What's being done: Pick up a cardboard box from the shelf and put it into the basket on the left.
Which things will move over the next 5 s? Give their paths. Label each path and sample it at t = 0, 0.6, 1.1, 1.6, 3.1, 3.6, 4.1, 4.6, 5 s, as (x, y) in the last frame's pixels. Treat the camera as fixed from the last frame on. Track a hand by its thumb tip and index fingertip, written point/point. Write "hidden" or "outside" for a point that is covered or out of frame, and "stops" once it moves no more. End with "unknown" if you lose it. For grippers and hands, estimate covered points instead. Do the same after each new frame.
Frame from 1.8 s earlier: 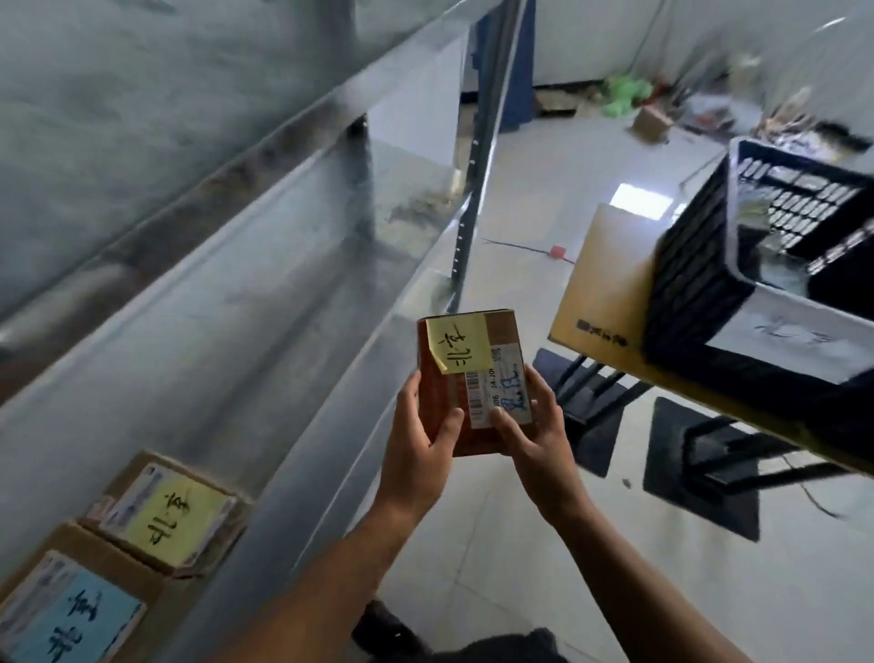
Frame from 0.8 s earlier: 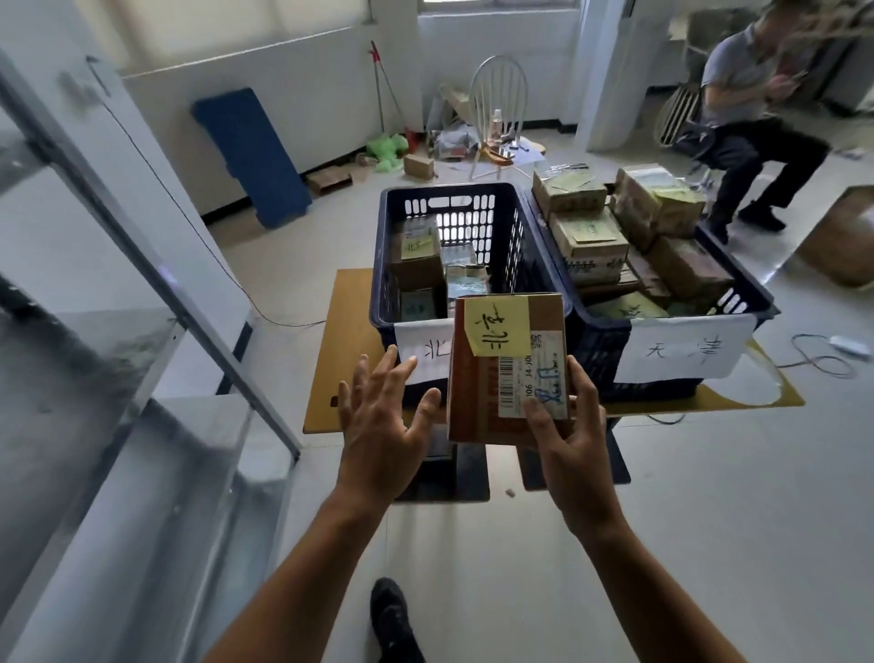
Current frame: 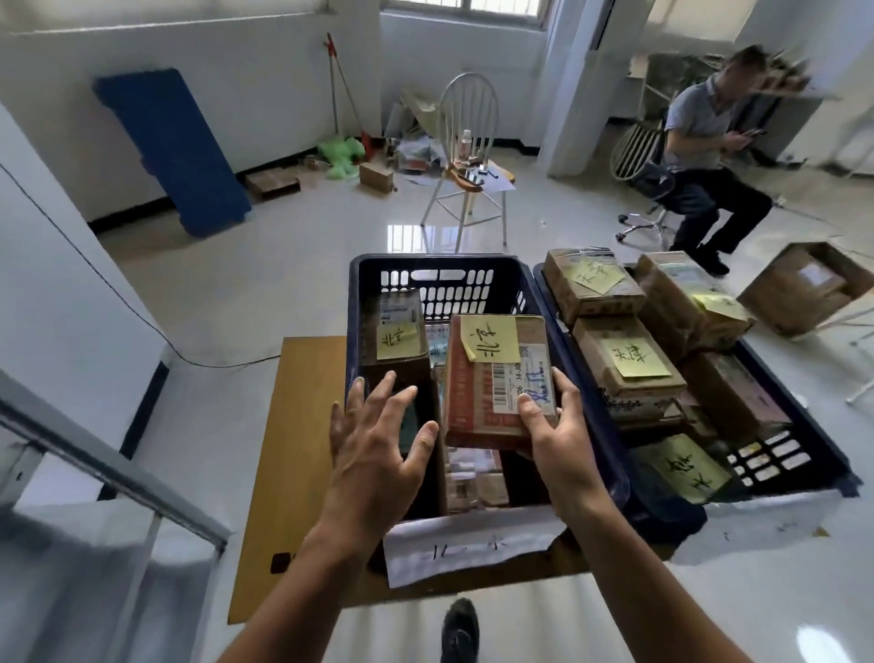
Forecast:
red-taped cardboard box with yellow note: (500, 380) (470, 310) (475, 319) (463, 321) (461, 330) stops
left hand: (430, 426)/(414, 380) (439, 342)/(425, 312) (440, 342)/(426, 312) (442, 356)/(429, 326) outside unknown
right hand: (518, 395)/(548, 363) (488, 319)/(507, 310) (491, 328)/(501, 322) (477, 330)/(493, 325) outside unknown

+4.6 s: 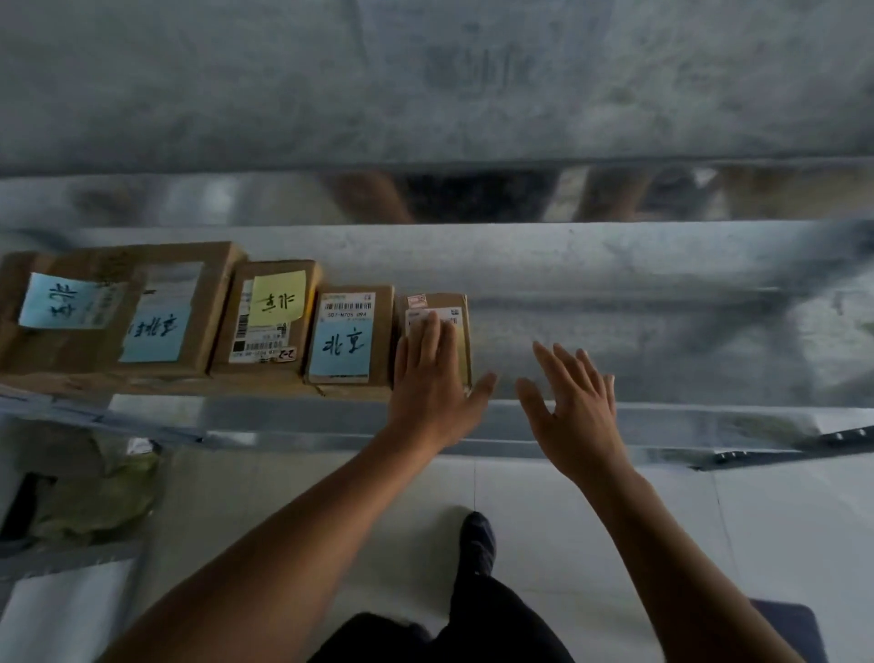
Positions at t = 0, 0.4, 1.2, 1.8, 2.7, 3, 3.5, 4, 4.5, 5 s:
small narrow cardboard box with yellow note: (437, 338) (457, 351) (519, 409) outside hidden hidden hidden outside outside outside
left hand: (494, 368)/(448, 315) (459, 359)/(442, 307) (493, 413)/(504, 371) outside unknown
right hand: (523, 380)/(538, 340) (508, 375)/(524, 341) (517, 428)/(549, 412) outside unknown

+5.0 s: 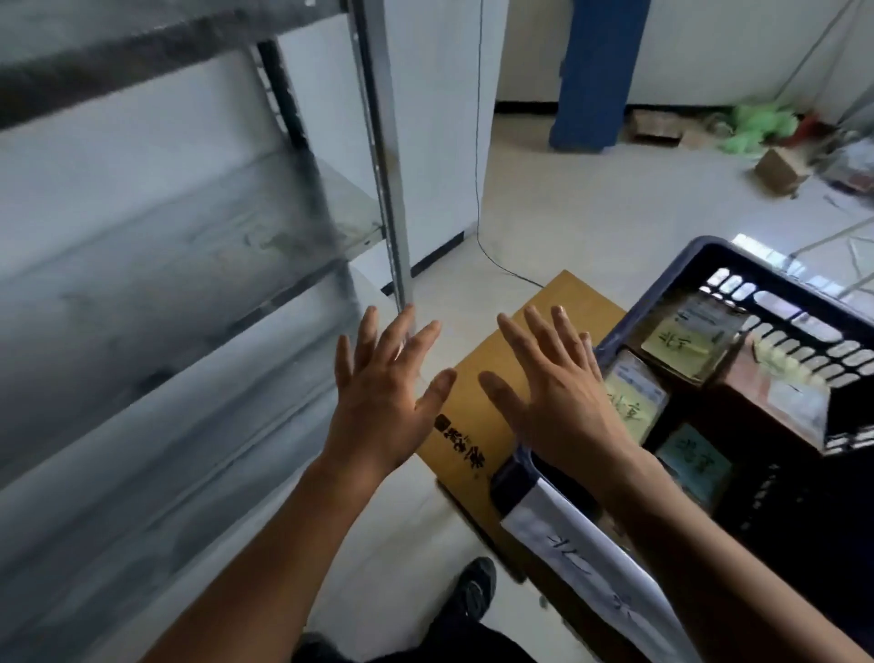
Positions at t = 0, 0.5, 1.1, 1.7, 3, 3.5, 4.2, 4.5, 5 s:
left hand: (452, 368)/(438, 320) outside outside outside outside outside outside outside (649, 615)/(673, 506)
right hand: (483, 367)/(502, 302) outside/(60, 409) outside outside outside outside outside outside outside

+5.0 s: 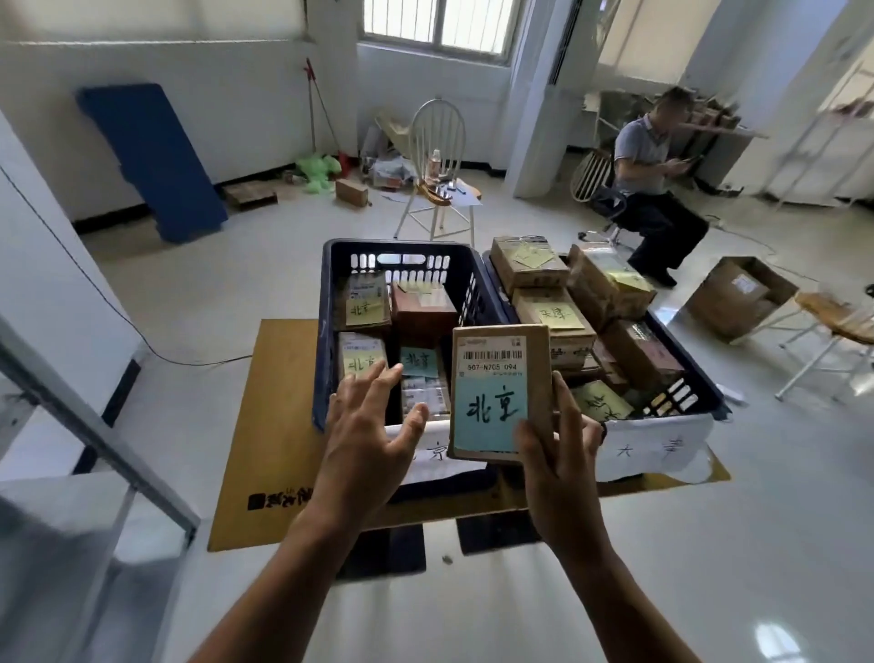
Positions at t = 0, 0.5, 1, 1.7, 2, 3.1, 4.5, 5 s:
small cardboard box with blue note: (501, 392) (458, 339) (399, 349) (365, 376) (363, 376) (368, 417) hidden hidden
left hand: (422, 408)/(400, 361) (392, 375)/(377, 335) (348, 318)/(337, 301) (348, 320)/(333, 299) (354, 332)/(338, 304) (347, 351)/(323, 320) unknown
right hand: (522, 426)/(551, 373) (482, 356)/(492, 318) (416, 360)/(418, 327) (390, 412)/(391, 332) (386, 417)/(378, 343) (363, 390)/(367, 352) unknown

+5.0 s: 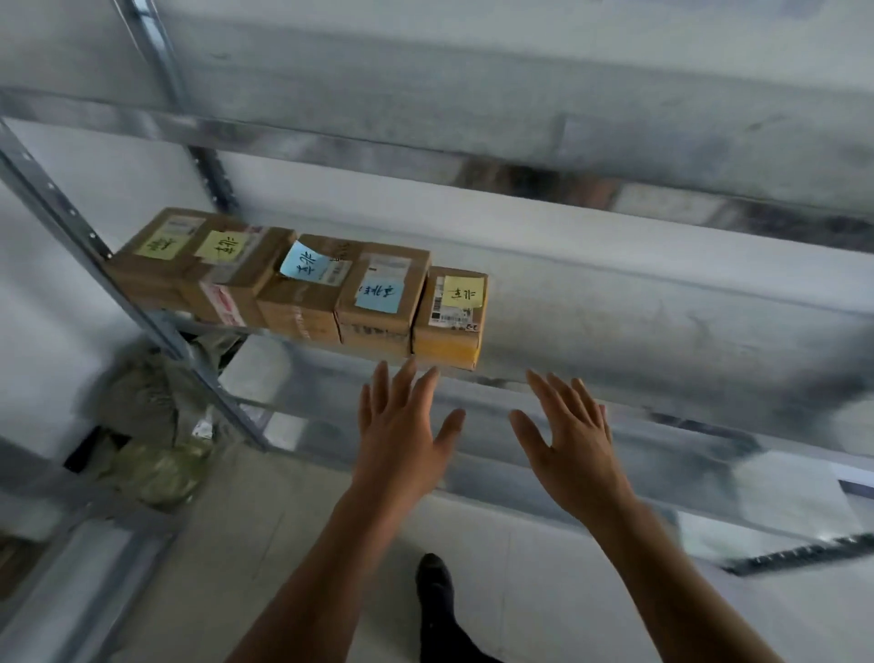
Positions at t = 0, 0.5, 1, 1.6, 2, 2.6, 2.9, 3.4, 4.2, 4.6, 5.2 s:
medium cardboard box with yellow note: (452, 314) (457, 298) (482, 318) (531, 362) (672, 602) hidden hidden hidden hidden outside outside
left hand: (462, 407)/(434, 359) (489, 325)/(465, 296) (484, 337)/(490, 324) (500, 359)/(501, 331) (703, 541)/(752, 493) unknown
right hand: (515, 410)/(531, 369) (512, 341)/(523, 326) (503, 349)/(519, 348) (516, 387)/(553, 389) outside unknown

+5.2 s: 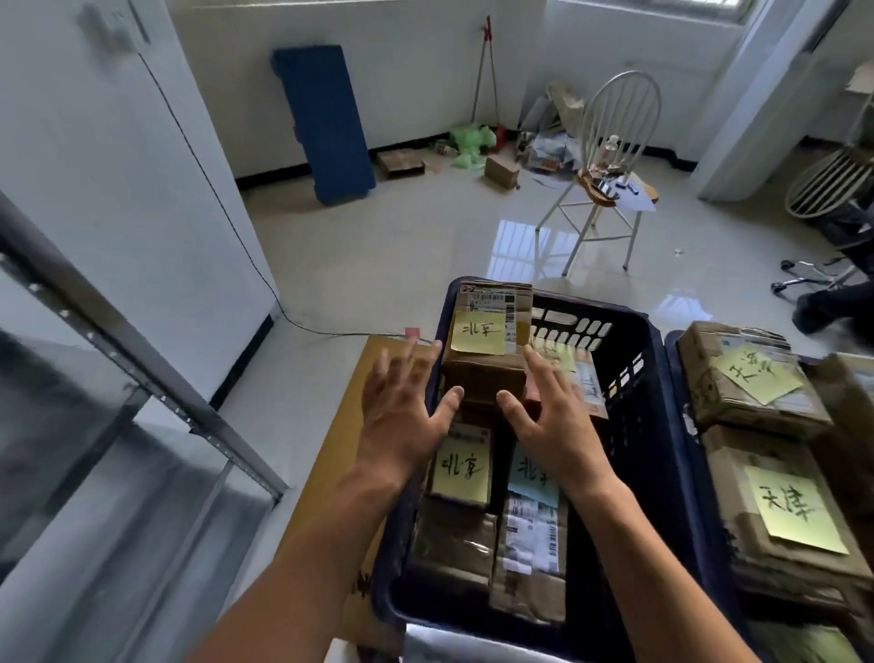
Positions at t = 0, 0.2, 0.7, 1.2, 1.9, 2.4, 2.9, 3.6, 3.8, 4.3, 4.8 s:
left hand: (458, 389)/(435, 334) (453, 460)/(419, 394) outside unknown
right hand: (499, 392)/(526, 342) (493, 438)/(505, 379) outside unknown

